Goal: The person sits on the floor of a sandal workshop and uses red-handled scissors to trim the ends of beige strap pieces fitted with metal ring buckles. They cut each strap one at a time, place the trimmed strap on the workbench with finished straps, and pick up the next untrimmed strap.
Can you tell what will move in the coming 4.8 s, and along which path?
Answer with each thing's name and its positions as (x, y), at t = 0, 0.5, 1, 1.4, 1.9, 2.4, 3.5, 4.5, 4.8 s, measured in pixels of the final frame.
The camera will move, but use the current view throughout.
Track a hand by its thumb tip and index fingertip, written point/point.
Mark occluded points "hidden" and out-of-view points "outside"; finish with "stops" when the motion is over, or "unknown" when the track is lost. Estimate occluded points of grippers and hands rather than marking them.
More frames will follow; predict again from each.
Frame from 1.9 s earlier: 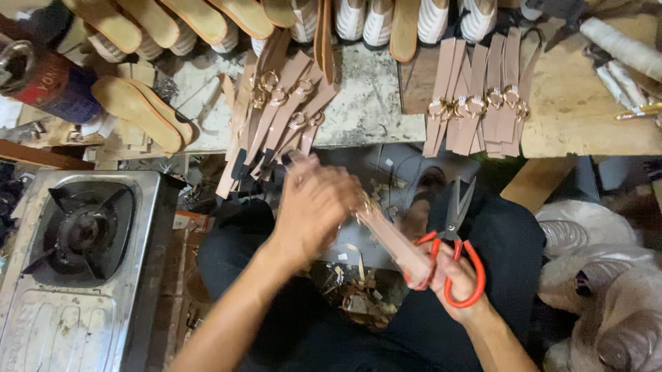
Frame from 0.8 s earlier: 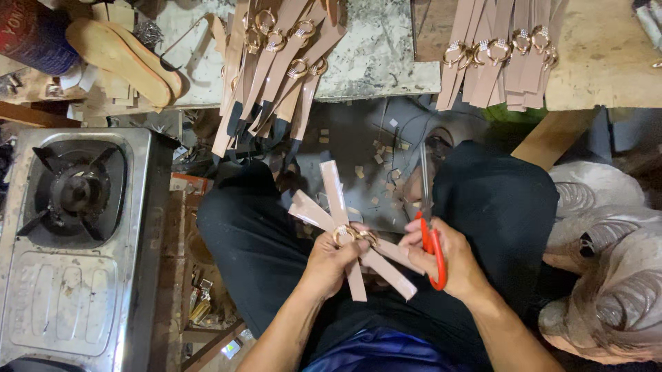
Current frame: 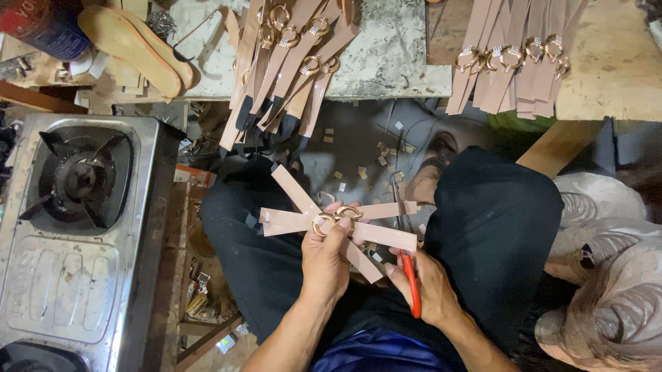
red-handled scissors: (405, 246) (407, 249) (412, 254) (398, 252) (399, 252) (401, 254) (411, 259) (405, 257) (409, 251)
bunch of three beige buckled straps: (334, 220) (336, 220) (315, 209) (327, 213) (328, 214) (325, 212) (331, 220) (339, 224) (334, 225)
left hand: (345, 221)/(340, 202) (346, 220)/(342, 203) (325, 207)/(316, 189) (337, 211)/(330, 191) (337, 211)/(330, 193) (333, 209)/(327, 192) (336, 214)/(339, 217) (346, 218)/(348, 220) (357, 229)/(356, 217)
right hand: (389, 269)/(397, 253) (388, 269)/(395, 262) (393, 275)/(394, 260) (381, 274)/(387, 257) (382, 273)/(387, 257) (382, 271)/(390, 274) (392, 279)/(394, 263) stops

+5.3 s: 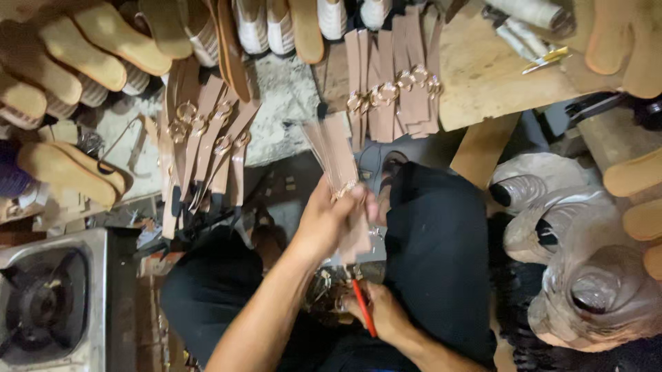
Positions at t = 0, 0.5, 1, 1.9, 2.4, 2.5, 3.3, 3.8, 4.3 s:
red-handled scissors: (355, 284) (369, 267) (348, 278) (345, 278) (351, 279) (347, 286) (353, 275) (333, 294) (352, 275)
bunch of three beige buckled straps: (343, 188) (372, 93) stops
beige strap with ring buckle: hidden hidden hidden (179, 189) (319, 341) (308, 348) (339, 311) (321, 309) (323, 301)
beige strap with ring buckle: hidden hidden hidden (171, 191) (296, 334) (288, 338) (316, 323) (316, 315) (312, 310)
left hand: (360, 191)/(356, 180) (391, 90)/(371, 66) (227, 148)/(202, 129) (181, 198)/(182, 183) (284, 336)/(294, 326) (281, 338)/(288, 327) (298, 325)/(285, 294) (339, 334)/(343, 322) (337, 318)/(340, 314)
right hand: (343, 301)/(350, 300) (361, 290)/(368, 289) (343, 299)/(356, 299) (337, 300)/(348, 297) (354, 312)/(342, 307) (346, 333)/(336, 318) (325, 315)/(322, 298) (319, 319)/(321, 296) (336, 302)/(335, 280)

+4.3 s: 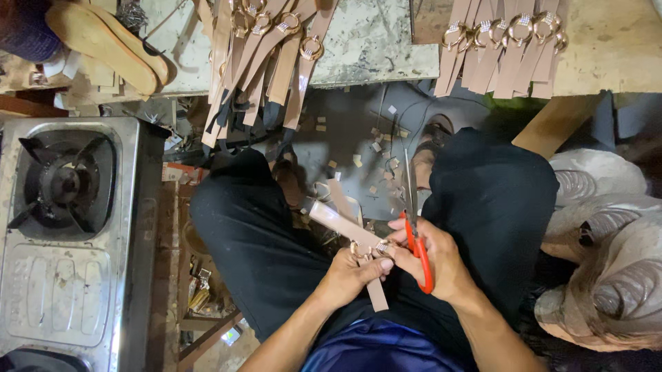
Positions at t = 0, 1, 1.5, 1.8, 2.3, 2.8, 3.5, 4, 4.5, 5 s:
red-handled scissors: (415, 227) (402, 247) (395, 241) (396, 240) (395, 241) (419, 228) (635, 70) (390, 241) (381, 245) (384, 247)
beige strap with ring buckle: (376, 246) (320, 196) (333, 208) (333, 207) (334, 209) (334, 214) (533, 48) (532, 29) stops
beige strap with ring buckle: (361, 251) (278, 205) (292, 214) (293, 214) (295, 214) (296, 214) (315, 225) (301, 206) (319, 216) (312, 214)
left hand: (387, 265)/(389, 262) (302, 200)/(298, 190) (317, 213)/(313, 203) (315, 212)/(313, 203) (316, 213)/(314, 203) (317, 217)/(316, 209) (330, 236)/(337, 221) (323, 195)/(310, 190) (345, 208)/(330, 201) (341, 206)/(328, 198)
right hand: (393, 250)/(394, 228) (388, 269)/(387, 255) (380, 259)/(384, 245) (381, 259)/(383, 243) (381, 261)/(385, 248) (398, 247)/(396, 247) (561, 80)/(579, 72) (376, 260)/(377, 247) (366, 265)/(373, 247) (369, 262)/(379, 265)

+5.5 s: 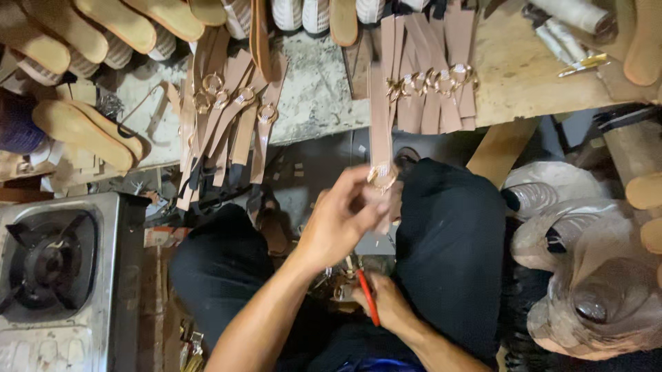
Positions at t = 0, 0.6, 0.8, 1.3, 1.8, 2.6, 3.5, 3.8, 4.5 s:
red-handled scissors: (361, 276) (358, 269) (348, 275) (344, 273) (357, 256) (344, 270) (347, 276) (349, 277) (354, 281)
beige strap with ring buckle: (382, 174) (432, 78) stops
pair of beige buckled straps: hidden (240, 86) (227, 89) (193, 92) (305, 291) (305, 289) (282, 267) (285, 266) (237, 255)
left hand: (381, 208)/(378, 174) (340, 121)/(330, 102) (250, 101)/(235, 95) (177, 113)/(183, 94) (303, 280)/(311, 273) (316, 292)/(322, 287) (286, 255)/(291, 253) (288, 254)/(294, 253) (232, 242)/(242, 237)
right hand: (352, 290)/(358, 292) (353, 288)/(362, 288) (342, 296)/(355, 291) (338, 295)/(353, 292) (357, 283)/(338, 279) (333, 304)/(337, 287) (334, 300)/(333, 289) (336, 301)/(335, 291) (339, 306)/(337, 295)

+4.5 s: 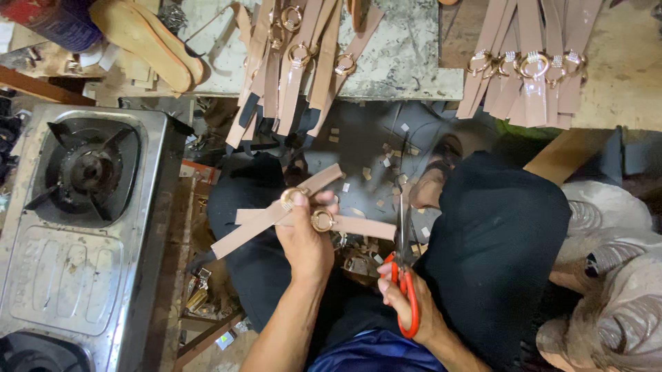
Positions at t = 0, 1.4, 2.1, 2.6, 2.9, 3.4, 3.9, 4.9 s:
red-handled scissors: (401, 262) (384, 260) (396, 257) (439, 229) (418, 243) (418, 248) outside (500, 210)
pair of beige buckled straps: (307, 210) (313, 209) (314, 211) (364, 234) (364, 240) (363, 244) (573, 101) (599, 64)
left hand: (299, 196)/(307, 193) (304, 198)/(306, 190) (308, 200)/(311, 193) (364, 226)/(372, 225) (335, 206)/(356, 197) (352, 210)/(363, 204) (342, 219)/(358, 207) (292, 43)/(275, 25)
right hand: (383, 284)/(380, 273) (366, 280)/(369, 263) (377, 272)/(377, 276) (404, 249)/(410, 232) (393, 271)/(395, 255) (389, 274)/(392, 259) (563, 171)/(579, 160) (477, 213)/(492, 203)

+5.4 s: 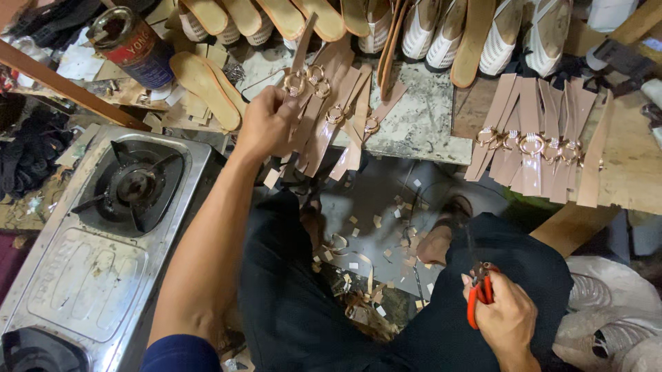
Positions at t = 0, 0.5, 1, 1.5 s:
red-handled scissors: (479, 277) (476, 285) (452, 298) (430, 340)
bunch of beige buckled straps: (292, 88) (390, 290) (390, 315) (347, 281)
left hand: (295, 98)/(293, 103) (370, 307)/(371, 300) (397, 323)/(399, 305) (353, 285)/(357, 279)
right hand: (464, 283)/(480, 275) (435, 299)/(435, 280) (408, 305)/(412, 292) (416, 358)/(412, 348)

